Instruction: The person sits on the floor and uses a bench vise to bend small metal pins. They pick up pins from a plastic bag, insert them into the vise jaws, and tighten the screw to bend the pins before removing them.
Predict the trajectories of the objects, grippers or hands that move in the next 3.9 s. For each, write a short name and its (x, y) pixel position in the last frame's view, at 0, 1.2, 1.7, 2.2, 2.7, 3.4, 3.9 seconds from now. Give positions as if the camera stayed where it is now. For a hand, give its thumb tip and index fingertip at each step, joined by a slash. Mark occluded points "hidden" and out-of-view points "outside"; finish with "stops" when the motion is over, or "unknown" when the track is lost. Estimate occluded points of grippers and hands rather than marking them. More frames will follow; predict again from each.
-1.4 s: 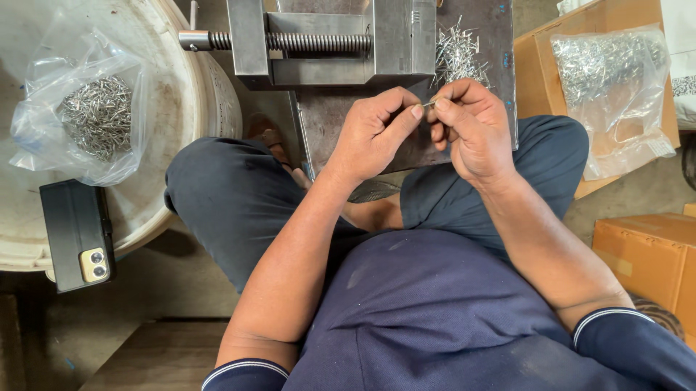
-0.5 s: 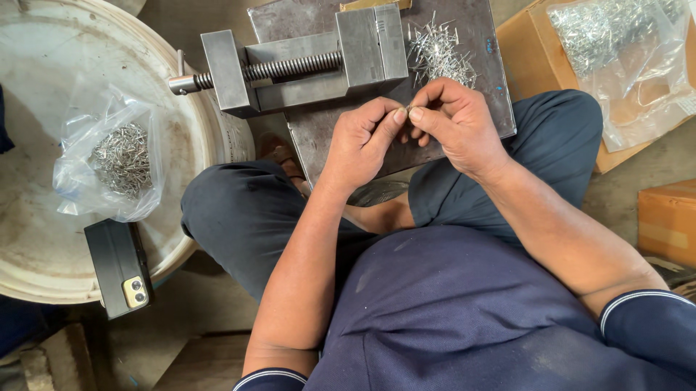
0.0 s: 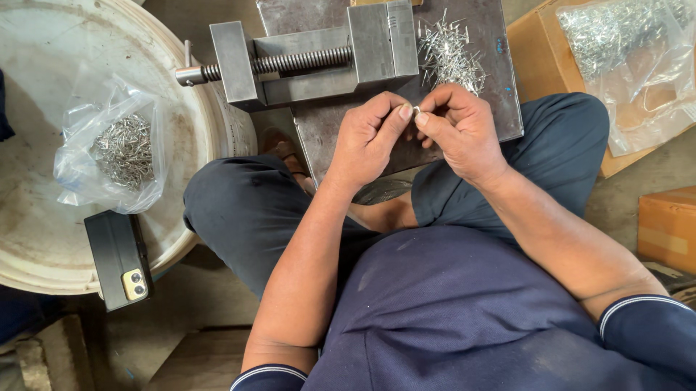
small metal pin: (416, 110) (421, 69) (389, 30) hidden hidden hidden hidden
small metal pin: hidden (411, 107) (409, 105) (397, 98) (401, 45) (392, 33) hidden
left hand: (407, 108)/(410, 118) (404, 110)/(405, 119) (403, 108)/(406, 118) (391, 103)/(399, 110) (399, 109)/(402, 106) (399, 108)/(400, 107) (221, 68)/(194, 56)
right hand: (421, 118)/(423, 113) (433, 66)/(440, 63) (401, 32)/(403, 29) (408, 101)/(409, 90) (414, 45)/(419, 39) (411, 38)/(407, 30) (432, 115)/(431, 106)

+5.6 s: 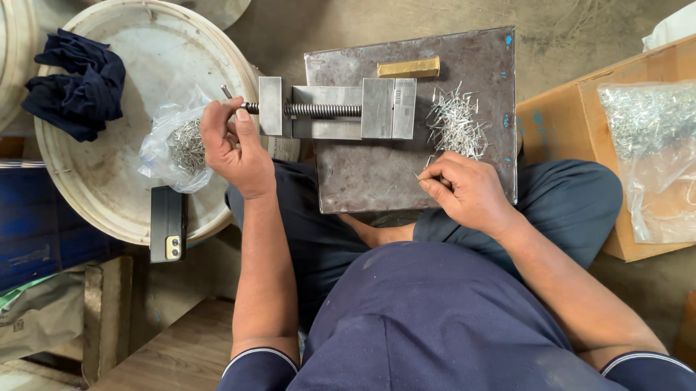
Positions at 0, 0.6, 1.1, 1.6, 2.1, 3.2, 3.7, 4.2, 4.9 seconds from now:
small metal pin: (418, 177) (418, 175) (417, 172) (416, 173) (415, 165) (388, 100) (389, 95) (390, 89) (391, 85)
left hand: (240, 105)/(213, 88) (216, 83)/(230, 80) (213, 81)/(242, 94) (214, 80)/(240, 92) (398, 169)/(397, 163) (403, 160)/(407, 168) (405, 163)/(408, 166) stops
right hand: (423, 183)/(426, 177) (423, 181)/(426, 175) (422, 180)/(425, 174) (423, 180)/(426, 176) (428, 163)/(424, 165) (395, 99)/(398, 96) (396, 92)/(401, 91) (397, 84)/(403, 83) (397, 82)/(402, 79)

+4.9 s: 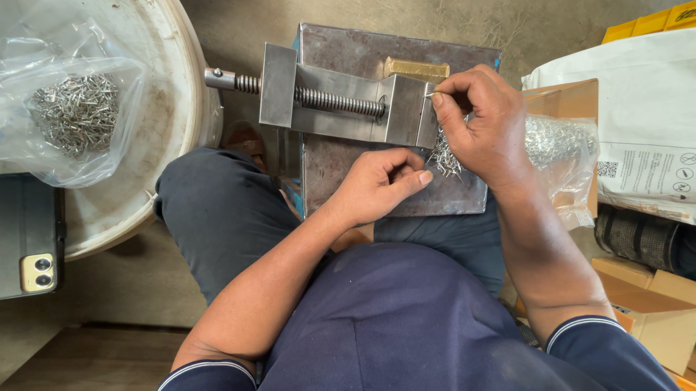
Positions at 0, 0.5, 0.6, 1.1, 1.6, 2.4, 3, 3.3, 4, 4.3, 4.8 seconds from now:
small metal pin: hidden hidden hidden hidden (417, 164) (409, 157) (404, 161) (407, 166) (442, 101) (430, 84) (430, 86)
left hand: (428, 178)/(422, 177) (406, 158)/(405, 162) (393, 149)/(392, 154) (395, 152)/(389, 157) (401, 156)/(393, 158) (388, 151)/(380, 146) (398, 159)/(392, 150) (408, 175)/(397, 173) (405, 167)/(399, 147) (407, 168)/(400, 154) (407, 170)/(401, 154)
right hand: (437, 94)/(445, 92) (453, 110)/(452, 103) (448, 127)/(449, 123) (426, 168)/(431, 159) (411, 169)/(418, 159) (408, 159)/(414, 153) (407, 159)/(414, 160) (413, 161)/(418, 159) (445, 109)/(451, 109) (442, 83)/(446, 86) (441, 87)/(444, 86)

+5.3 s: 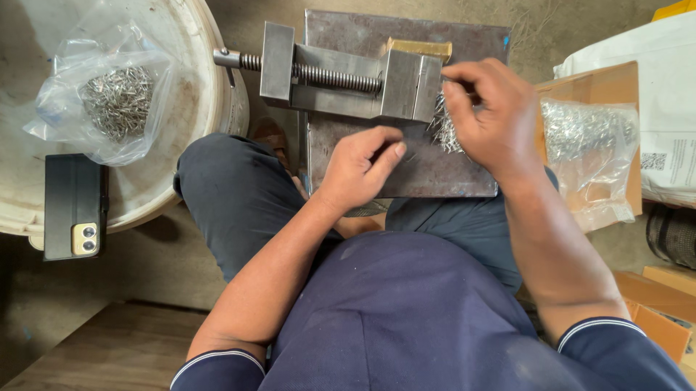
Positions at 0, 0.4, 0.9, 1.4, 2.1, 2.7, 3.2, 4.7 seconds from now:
small metal pin: hidden (410, 158) (407, 163) (415, 156) (442, 109) (427, 78) hidden hidden
left hand: (402, 146)/(399, 134) (382, 131)/(381, 129) (390, 136)/(387, 134) (412, 164)/(413, 151) (411, 162)/(407, 147) (410, 159)/(404, 145) (408, 158)/(404, 146) (414, 150)/(410, 139)
right hand: (450, 83)/(450, 78) (414, 169)/(416, 161) (408, 166)/(412, 163) (429, 150)/(426, 156) (443, 116)/(449, 111) (441, 86)/(439, 77) (451, 154)/(454, 145) (429, 151)/(435, 151)

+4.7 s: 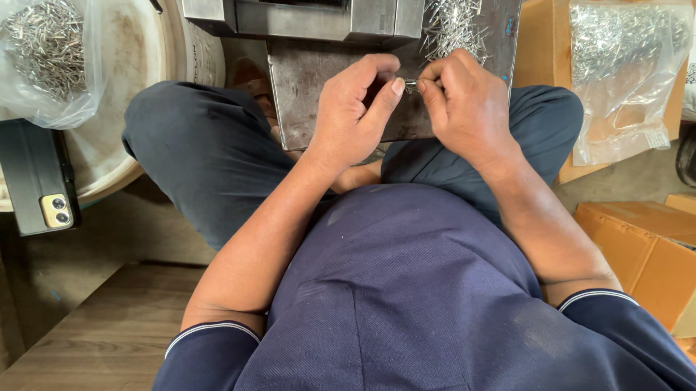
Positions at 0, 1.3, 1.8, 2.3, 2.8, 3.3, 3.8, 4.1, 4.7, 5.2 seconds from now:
small metal pin: (411, 83) (407, 83) (415, 85) (399, 82) outside hidden hidden hidden hidden hidden
left hand: (400, 81)/(395, 66) (401, 87)/(395, 67) (404, 91)/(399, 76) (389, 91)/(397, 95) (394, 96)/(398, 80) (390, 93)/(394, 76) (391, 90)/(394, 74) (392, 94)/(395, 76) (409, 101)/(406, 69) (408, 96)/(408, 88)
right hand: (423, 81)/(431, 80) (414, 85)/(422, 79) (419, 90)/(429, 86) (405, 81)/(414, 72) outside (447, 42)/(448, 30) (427, 95)/(434, 86) (424, 88)/(432, 87) (447, 76)/(444, 83) (435, 78)/(429, 93)

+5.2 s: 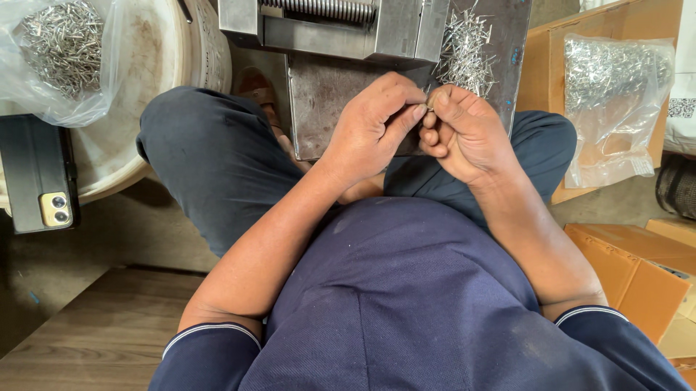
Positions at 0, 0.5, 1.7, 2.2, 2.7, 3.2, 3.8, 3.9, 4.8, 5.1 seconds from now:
small metal pin: (427, 108) (422, 99) (431, 8) hidden hidden hidden hidden hidden hidden hidden
small metal pin: hidden hidden (414, 103) (412, 109) (425, 105) (417, 103) (419, 104) (428, 92) (427, 16) hidden
left hand: (421, 110)/(421, 103) (414, 105)/(414, 100) (407, 103)/(412, 102) (402, 102)/(414, 104) (410, 111)/(413, 94) (416, 109)/(414, 113) (405, 100)/(409, 114) (404, 98)/(410, 106) (413, 110)/(413, 103) (408, 101)/(409, 96)
right hand: (445, 95)/(439, 108) (439, 95)/(433, 103) (449, 16)/(450, 6) (417, 115)/(418, 100) (438, 102)/(439, 97) (421, 114)/(426, 99) (428, 107)/(434, 101) (439, 88)/(447, 85) (445, 14)/(453, 14) (466, 47)/(468, 39)

